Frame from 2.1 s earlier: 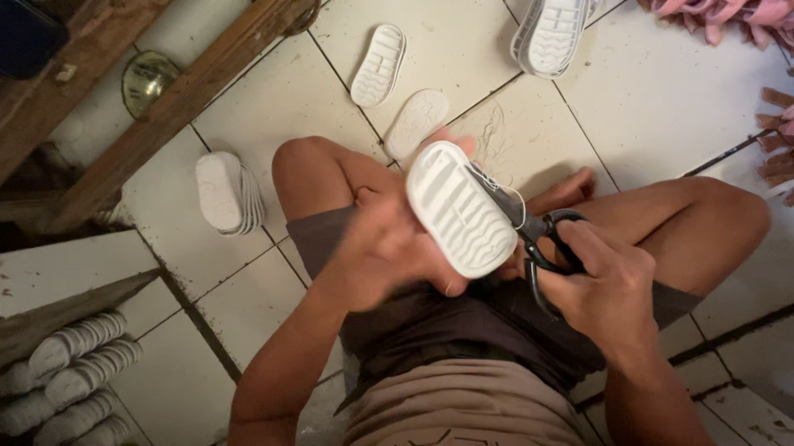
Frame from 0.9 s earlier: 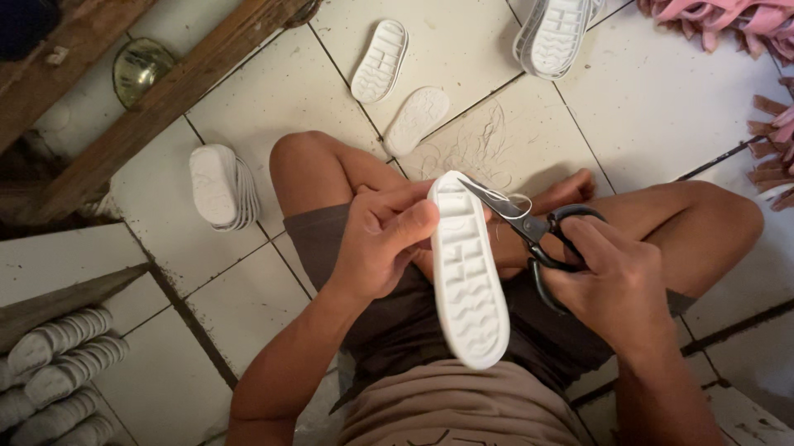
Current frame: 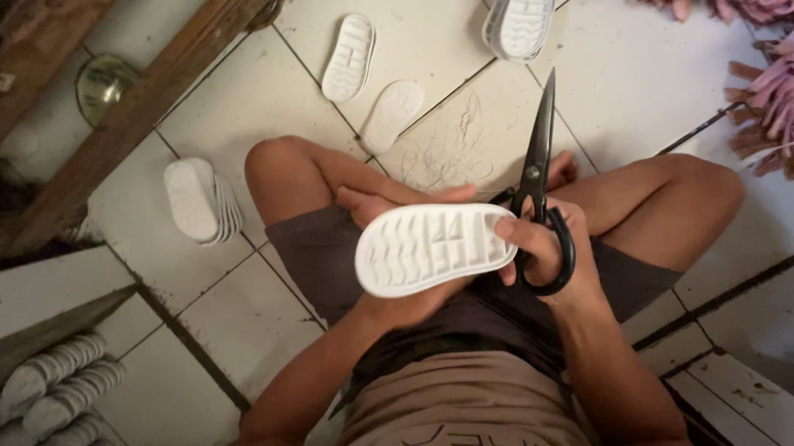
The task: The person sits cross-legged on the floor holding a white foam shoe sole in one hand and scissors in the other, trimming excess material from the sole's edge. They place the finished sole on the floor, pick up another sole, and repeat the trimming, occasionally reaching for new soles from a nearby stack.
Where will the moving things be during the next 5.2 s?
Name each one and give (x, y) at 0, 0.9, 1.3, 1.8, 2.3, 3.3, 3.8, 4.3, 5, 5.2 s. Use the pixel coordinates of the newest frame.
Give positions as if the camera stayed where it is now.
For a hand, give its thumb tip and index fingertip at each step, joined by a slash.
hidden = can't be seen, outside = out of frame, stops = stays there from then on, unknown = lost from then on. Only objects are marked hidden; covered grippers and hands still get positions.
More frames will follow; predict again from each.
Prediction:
black-handled scissors: (535, 180) (523, 243) (521, 242) (500, 241) (514, 218) (514, 140) (516, 170) (515, 233) (502, 220) (504, 220)
white foam shoe sole: (434, 248) (402, 264) (382, 211) (424, 238) (421, 209) (527, 13) stops
white foam shoe sole: (349, 57) (349, 57) (349, 57) (349, 57) (349, 57) (353, 52) (455, 173) (418, 180) (454, 230) (457, 254)
left hand: (469, 296)/(520, 223) (468, 244)/(454, 192) (442, 268)/(411, 190) (447, 308)/(459, 251) (455, 237)/(463, 203) (370, 63)/(342, 26) (430, 170)/(419, 121) (367, 162)/(365, 98) (428, 212)/(419, 156) (422, 213)/(428, 169)
right hand: (504, 223)/(508, 243) (507, 273)/(542, 255) (509, 272)/(549, 247) (499, 266)/(525, 239) (490, 247)/(493, 247) (489, 141)/(488, 153) (487, 189)/(486, 196) (499, 273)/(527, 233) (504, 243)/(527, 219) (508, 246)/(531, 219)

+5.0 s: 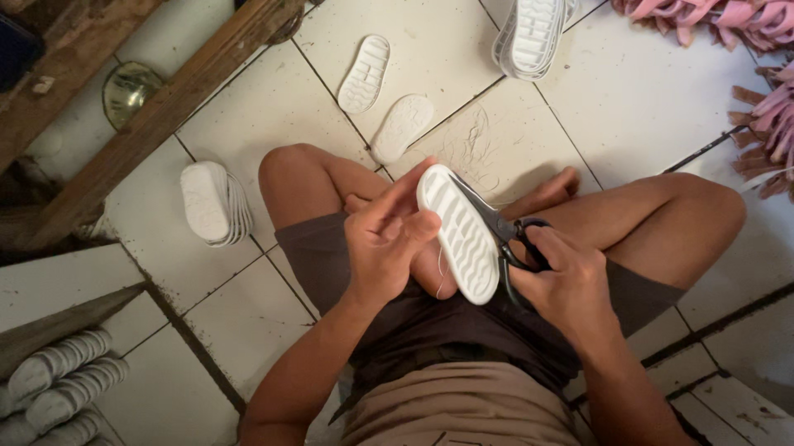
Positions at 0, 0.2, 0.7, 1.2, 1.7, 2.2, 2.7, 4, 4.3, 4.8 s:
black-handled scissors: (506, 230) (509, 230) (524, 240) (542, 243) (535, 246) (532, 248) (543, 250) (533, 261) stops
white foam shoe sole: (459, 233) (460, 257) (443, 289) (427, 283) (456, 280) (434, 286) (397, 284) (381, 221) (395, 236) (403, 197)
left hand: (434, 219)/(427, 165) (428, 219)/(435, 177) (424, 217)/(463, 233) (412, 205)/(470, 209) (429, 219)/(473, 221) (425, 210)/(467, 245) (441, 232)/(465, 254) (463, 258)/(461, 208) (474, 266)/(467, 222) (446, 279)/(393, 168)
right hand: (508, 253)/(531, 231) (512, 256)/(535, 230) (522, 268)/(552, 251) (526, 272)/(557, 240) (526, 273)/(568, 257) (525, 273)/(563, 253) (525, 283)/(556, 253) (512, 304)/(549, 261) (512, 299)/(558, 284) (512, 300)/(550, 282)

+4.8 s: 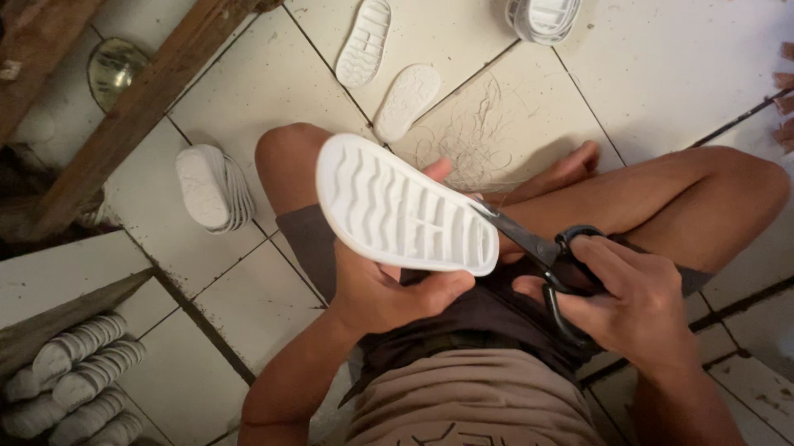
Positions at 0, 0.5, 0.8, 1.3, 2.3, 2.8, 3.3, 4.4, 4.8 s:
black-handled scissors: (545, 253) (535, 250) (523, 237) (561, 204) (537, 233) (545, 234) (550, 232) (549, 234) (542, 197)
white foam shoe sole: (404, 208) (449, 217) (445, 249) (482, 232) (464, 268) (445, 290) (447, 287) (432, 275) (425, 235)
left hand: (454, 278)/(396, 157) (471, 294)/(479, 240) (449, 330)/(485, 264) (437, 247)/(452, 140) (439, 243)/(461, 186) (427, 228)/(471, 216) (431, 224)/(475, 217) (467, 202)/(518, 260) (479, 280)/(454, 172)
right hand: (524, 291)/(565, 273) (521, 283)/(565, 259) (522, 266)/(551, 245) (537, 254)/(530, 260) (526, 258)/(556, 245) (537, 263)/(576, 245) (538, 261)/(588, 240) (519, 273)/(520, 246) (520, 246)/(515, 251)

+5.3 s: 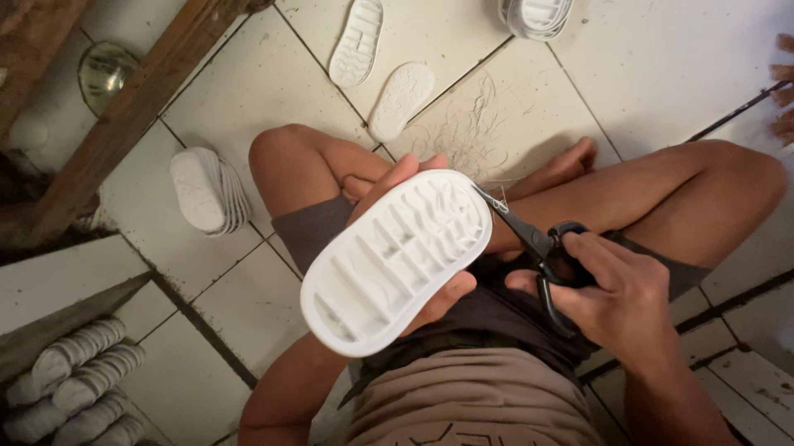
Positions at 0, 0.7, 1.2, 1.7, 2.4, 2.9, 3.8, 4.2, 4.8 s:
black-handled scissors: (537, 243) (539, 241) (540, 231) (511, 193) (544, 156) (518, 225) (508, 215) (511, 210) (527, 218)
white foam shoe sole: hidden (407, 221) (397, 220) (444, 185) (548, 0) stops
white foam shoe sole: (401, 102) (401, 102) (401, 102) (401, 102) (407, 87) (415, 164) (449, 219) (455, 241) (432, 287)
left hand: (471, 281)/(407, 168) (456, 286)/(454, 214) (435, 257)/(456, 202) (431, 169)/(451, 161) (418, 103)/(401, 49) (348, 136)/(362, 76) (418, 204)/(415, 138) (421, 205)/(432, 154) (420, 217)/(469, 222)
right hand: (513, 283)/(561, 257) (523, 266)/(579, 257) (506, 252)/(529, 224) (481, 223)/(484, 227) (519, 170)/(513, 171) (499, 261)/(524, 218) (515, 242)/(537, 218) (516, 236)/(537, 212) (528, 243)/(562, 233)

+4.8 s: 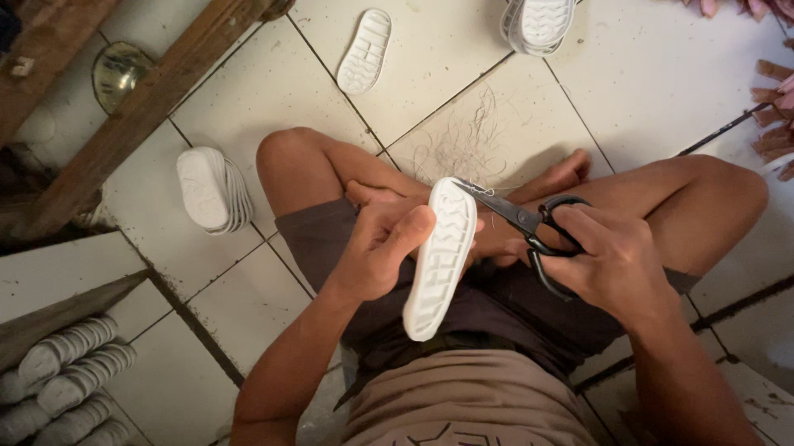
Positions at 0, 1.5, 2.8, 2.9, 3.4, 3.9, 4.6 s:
black-handled scissors: (525, 221) (543, 230) (536, 240) (530, 239) (522, 221) (522, 223) (521, 232)
white foam shoe sole: (440, 258) (438, 252) (434, 198) (442, 201) (453, 199) (459, 206) (466, 252)
left hand: (424, 211)/(470, 220) (426, 190)/(485, 205) (460, 272)/(463, 199) (463, 276)/(470, 209) (414, 220)/(426, 140) (433, 208)/(421, 146) (436, 229)/(436, 173)
right hand: (525, 245)/(559, 235) (525, 250)/(556, 242) (518, 269)/(565, 245) (515, 269)/(556, 245) (522, 247)/(549, 224) (531, 246)/(554, 225) (535, 261)/(552, 235)

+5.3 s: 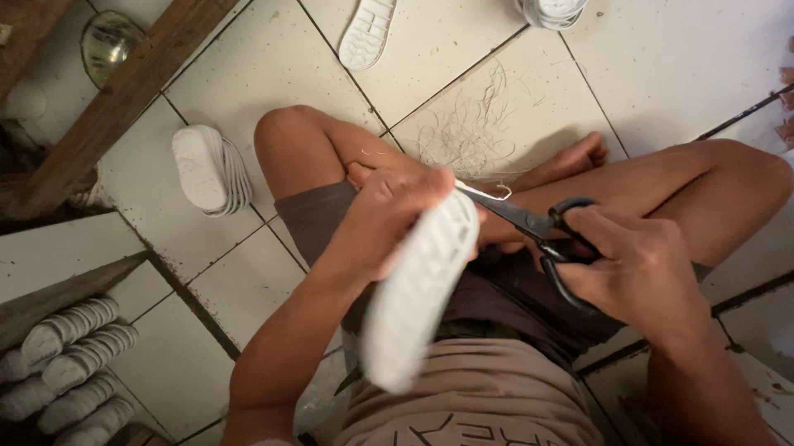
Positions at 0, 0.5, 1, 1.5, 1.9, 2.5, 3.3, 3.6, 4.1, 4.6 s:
black-handled scissors: (536, 225) (571, 168) (543, 238) (543, 236) (536, 229) (522, 223) (535, 213) (538, 198) (582, 69) (513, 132)
white foam shoe sole: (421, 287) (456, 245) (389, 248) (395, 206) (400, 201) (445, 206) (439, 185) (468, 186) (519, 30) outside
white foam shoe sole: (368, 26) (368, 26) (368, 26) (368, 26) (368, 26) (368, 26) (368, 26) (368, 26) (368, 26) (389, 31)
left hand: (443, 179)/(471, 216) (486, 270)/(509, 224) (469, 245)/(446, 176) (467, 243)/(458, 190) (461, 252)/(430, 174) (469, 274)/(474, 199) (455, 238)/(471, 177) (473, 201)/(479, 178) (431, 74)/(421, 49) (405, 32)/(384, 5)
right hand: (554, 249)/(571, 222) (535, 211)/(525, 220) (523, 275)/(569, 238) (525, 266)/(570, 249) (518, 258)/(563, 242) (525, 252)/(549, 218) (515, 226)/(519, 221) (499, 228)/(499, 230) (546, 78)/(534, 96) (491, 137)/(491, 143)

